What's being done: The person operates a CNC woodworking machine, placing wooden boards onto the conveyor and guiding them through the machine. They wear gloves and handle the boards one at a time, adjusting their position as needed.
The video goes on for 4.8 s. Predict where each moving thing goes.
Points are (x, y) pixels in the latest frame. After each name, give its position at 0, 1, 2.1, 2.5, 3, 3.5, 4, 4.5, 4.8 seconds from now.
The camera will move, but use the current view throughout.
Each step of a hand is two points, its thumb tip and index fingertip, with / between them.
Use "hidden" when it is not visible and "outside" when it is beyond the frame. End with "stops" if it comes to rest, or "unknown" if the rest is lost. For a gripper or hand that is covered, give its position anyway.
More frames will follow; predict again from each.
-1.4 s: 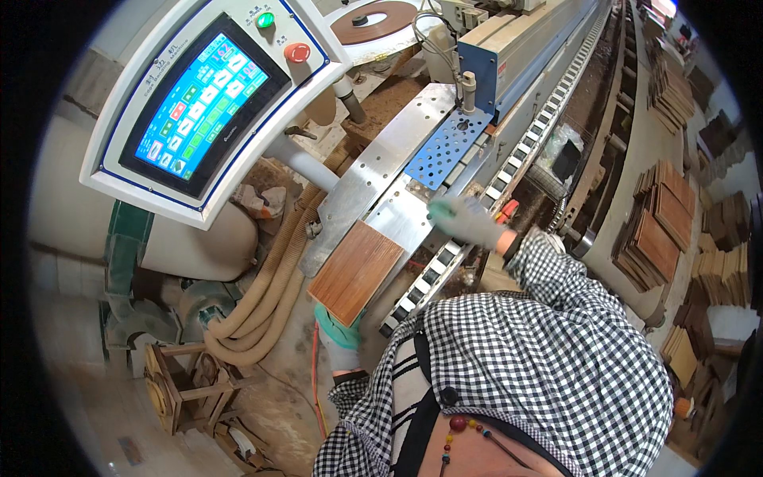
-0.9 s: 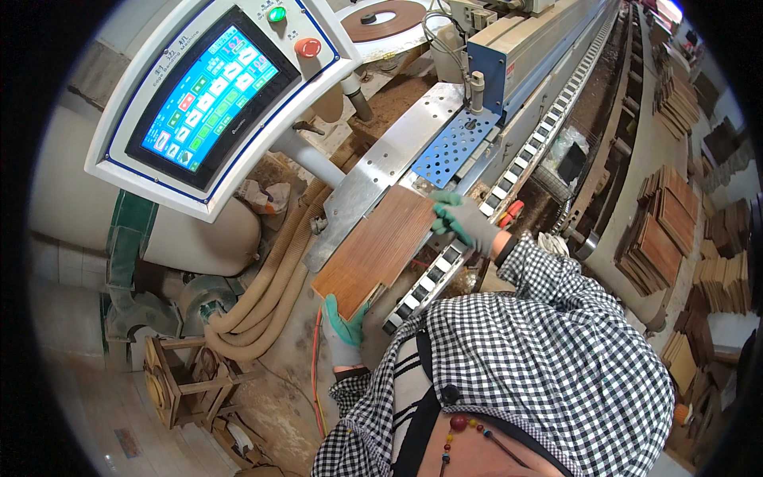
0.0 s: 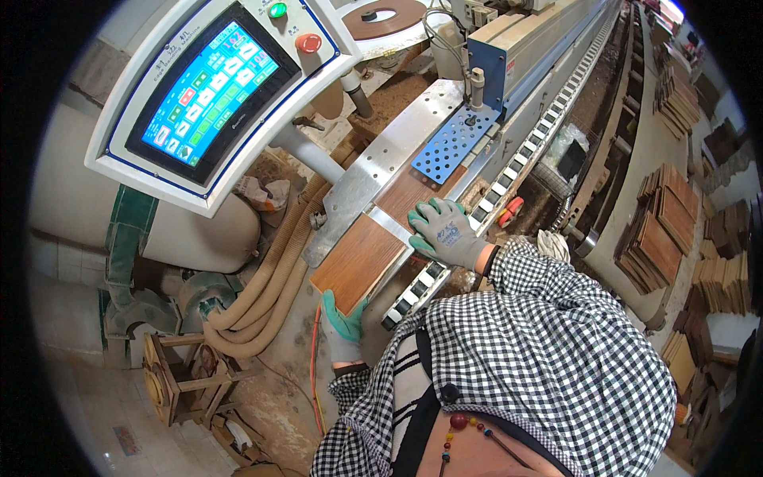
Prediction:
brown wood-grain board: (414, 198) (418, 195) (486, 138) hidden hidden hidden hidden hidden hidden
brown wood-grain board: (358, 262) (357, 262) (356, 264) (365, 253) (396, 215) (414, 195) stops
right hand: (416, 241)/(417, 219) (412, 234)/(416, 221) (470, 163)/(474, 153) (430, 222)/(429, 207) (419, 246)/(413, 218) (432, 218)/(427, 200) (417, 232)/(414, 223) stops

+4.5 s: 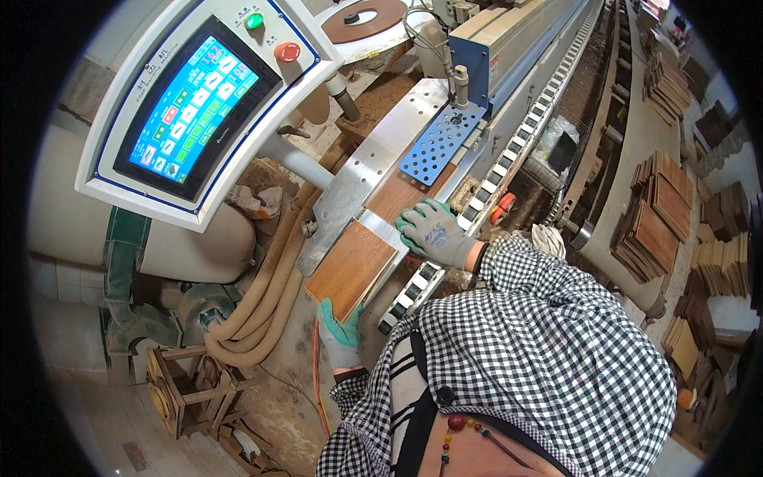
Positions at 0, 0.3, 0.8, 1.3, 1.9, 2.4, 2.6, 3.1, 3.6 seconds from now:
brown wood-grain board: (407, 196) (406, 195) (451, 156) (477, 132) hidden hidden hidden hidden hidden
brown wood-grain board: (351, 267) (351, 267) (351, 267) (350, 268) (373, 239) (404, 197) stops
left hand: (327, 303)/(330, 291) (328, 304)/(330, 291) (329, 304)/(332, 293) (355, 306)/(328, 295) (332, 303)/(331, 292) (349, 305)/(330, 297) (341, 304)/(332, 296) (330, 306)/(333, 295) (332, 308)/(332, 298)
right hand: (408, 237)/(403, 225) (410, 234)/(404, 224) (442, 196)/(437, 188) (461, 159)/(461, 149) (396, 277)/(380, 251) (423, 218)/(422, 190) (412, 247)/(404, 224) (412, 241)/(402, 232) (411, 244)/(400, 232)

